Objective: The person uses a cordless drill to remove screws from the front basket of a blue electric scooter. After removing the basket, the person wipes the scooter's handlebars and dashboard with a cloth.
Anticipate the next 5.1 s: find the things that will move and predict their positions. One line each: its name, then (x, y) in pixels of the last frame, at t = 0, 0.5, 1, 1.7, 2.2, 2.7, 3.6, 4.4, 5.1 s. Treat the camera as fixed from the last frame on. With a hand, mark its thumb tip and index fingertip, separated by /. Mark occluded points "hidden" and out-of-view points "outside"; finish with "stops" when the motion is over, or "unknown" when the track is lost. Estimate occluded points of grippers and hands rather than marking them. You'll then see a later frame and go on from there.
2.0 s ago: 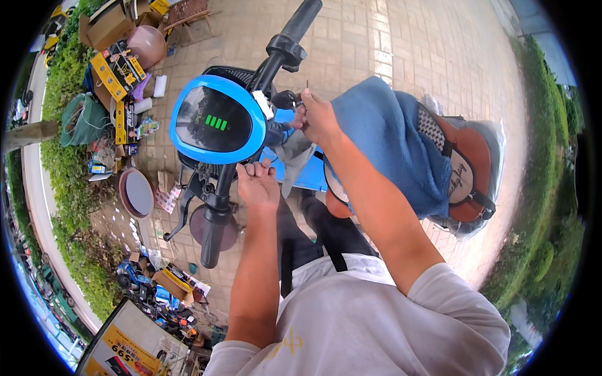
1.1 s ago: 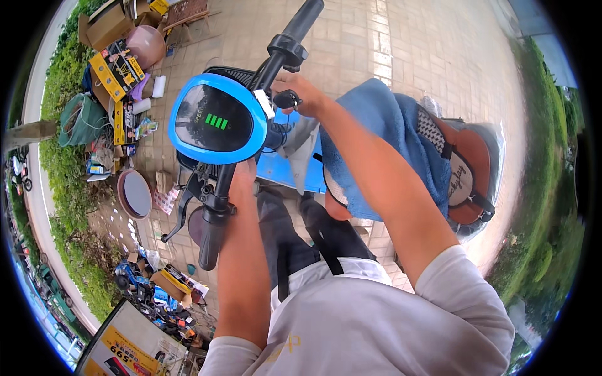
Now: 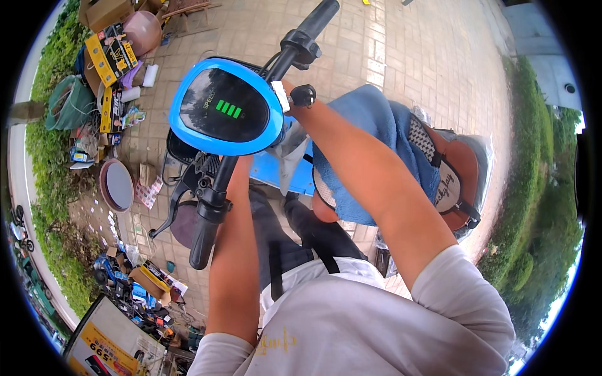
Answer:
left hand: (250, 133)/(242, 124) (252, 147)/(255, 152) (254, 145)/(250, 137) (266, 139)/(258, 122) (267, 141)/(260, 131) (264, 148)/(260, 149) (278, 136)/(275, 138) (287, 142)/(274, 132) (305, 156)/(291, 157)
right hand: (265, 103)/(260, 96) (290, 99)/(288, 109) (256, 101)/(256, 99) (276, 117)/(276, 115) (270, 115)/(272, 113) (275, 109)/(276, 107) (289, 93)/(290, 93) (299, 115)/(304, 118) (311, 146)/(313, 140)

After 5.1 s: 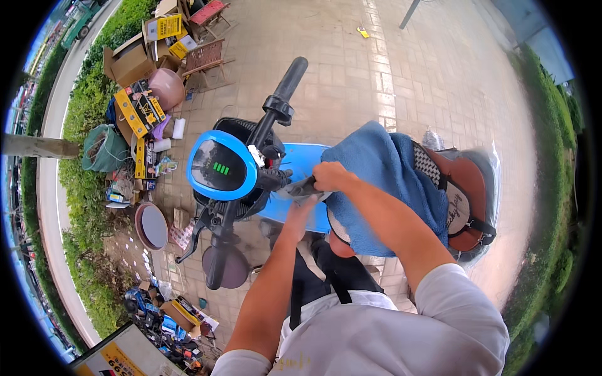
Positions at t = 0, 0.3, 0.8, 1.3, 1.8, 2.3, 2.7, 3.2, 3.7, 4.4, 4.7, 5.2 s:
gray fabric pouch: (305, 190) (308, 198) (299, 190) (294, 188) (297, 195) (301, 188) (303, 194) (303, 194) (303, 194) (298, 194) (297, 190) (305, 178)
left hand: (311, 198)/(302, 199) (295, 206)/(285, 204) (282, 198)/(280, 199) (281, 206)/(264, 192) (286, 191)/(274, 180) (287, 190)/(274, 180) (273, 232)/(251, 219) (222, 263)/(181, 239) (221, 251)/(183, 233) (216, 254)/(181, 231) (219, 259)/(183, 234) (222, 266)/(186, 238)
right hand: (317, 187)/(319, 181) (325, 177)/(331, 178) (306, 167)/(306, 162) (295, 179)/(293, 166) (289, 175)/(287, 172) (290, 174)/(287, 163) (338, 180)/(348, 168) (351, 207)/(353, 205) (349, 212)/(349, 213) (304, 199)/(302, 194) (279, 186)/(280, 185) (289, 184)/(288, 186)

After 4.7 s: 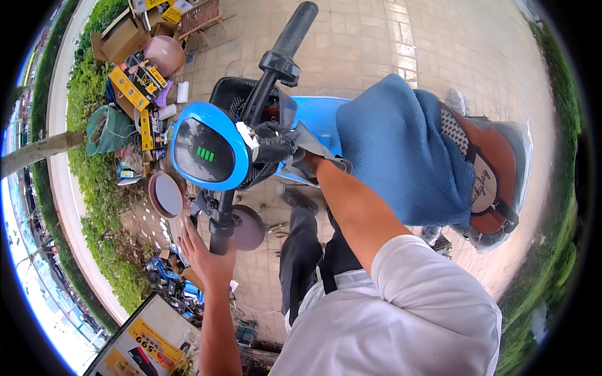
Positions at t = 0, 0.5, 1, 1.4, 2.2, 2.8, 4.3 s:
blue electric scooter: (306, 130) (306, 130) (306, 130) (322, 141) (319, 143) (311, 144) (325, 138)
gray fabric pouch: (310, 150) (319, 136) (318, 154) (312, 161) stops
blue towel: (404, 150) (404, 150) (404, 150) (405, 154) (400, 154) (407, 145) (406, 164)
left hand: (228, 239)/(186, 218) (231, 246)/(190, 223) (227, 231)/(182, 211) (207, 211)/(174, 192) (206, 218)/(172, 197) (207, 214)/(169, 192) (205, 220)/(171, 195)
right hand: (291, 147)/(293, 145) (302, 143)/(302, 145) (316, 174)/(323, 163) (413, 191)/(421, 184) (447, 140)/(448, 138) (398, 210)/(398, 208) (400, 227)/(414, 206)

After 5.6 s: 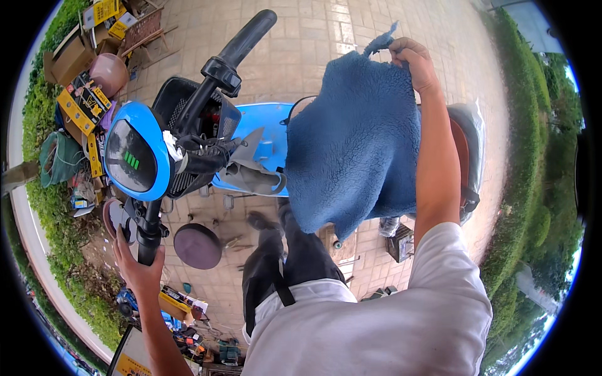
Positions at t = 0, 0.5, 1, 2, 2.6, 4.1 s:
blue electric scooter: (259, 146) (256, 146) (259, 147) (216, 203) (219, 194) (228, 162)
gray fabric pouch: (250, 170) (250, 170) (250, 170) (235, 167) hidden hidden
blue towel: (356, 143) (350, 157) (353, 162) (348, 171) stops
left hand: (155, 250)/(118, 225) (155, 251)/(117, 227) (156, 248)/(117, 223) (168, 235)/(125, 211) (170, 232)/(126, 210) (199, 254)/(184, 254)
right hand: (397, 59)/(387, 52) (317, 214)/(322, 192) (317, 158)/(328, 134) (244, 151)/(240, 143) (334, 60)/(338, 52) (251, 68)/(233, 32)

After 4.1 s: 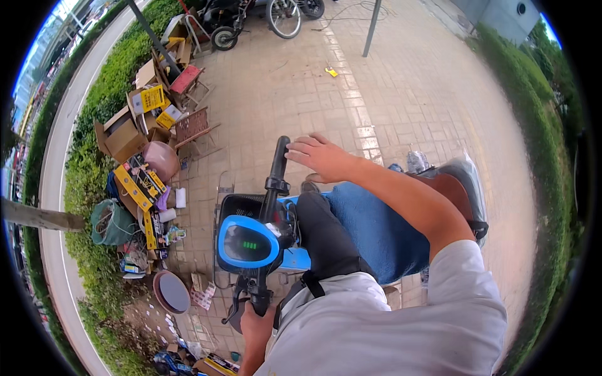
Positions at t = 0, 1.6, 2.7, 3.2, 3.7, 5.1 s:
blue electric scooter: (293, 240) (297, 242) (330, 241) (386, 242) (430, 217) (537, 247)
left hand: (273, 306)/(259, 308) (254, 285)/(246, 285) (310, 293)/(306, 293) (410, 271)/(409, 275) (475, 223)/(471, 224) (544, 233)/(543, 234)
right hand: (307, 175)/(293, 152) (239, 113)/(224, 111) (280, 98)/(271, 94) (320, 108)/(312, 101) (418, 87)/(415, 78) unknown

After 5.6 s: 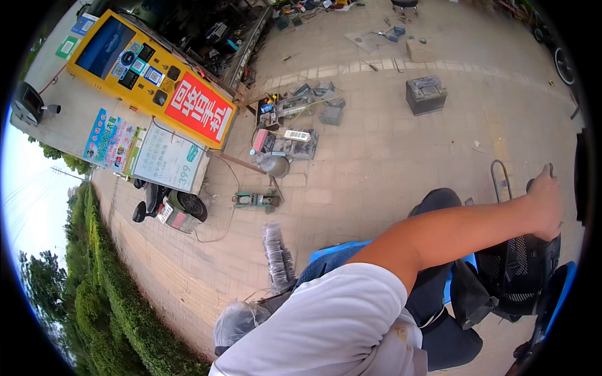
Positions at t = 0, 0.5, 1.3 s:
blue electric scooter: (456, 273) (357, 292) (366, 368)
left hand: (552, 227)/(547, 210) (448, 296)/(448, 270) (441, 287)/(425, 260)

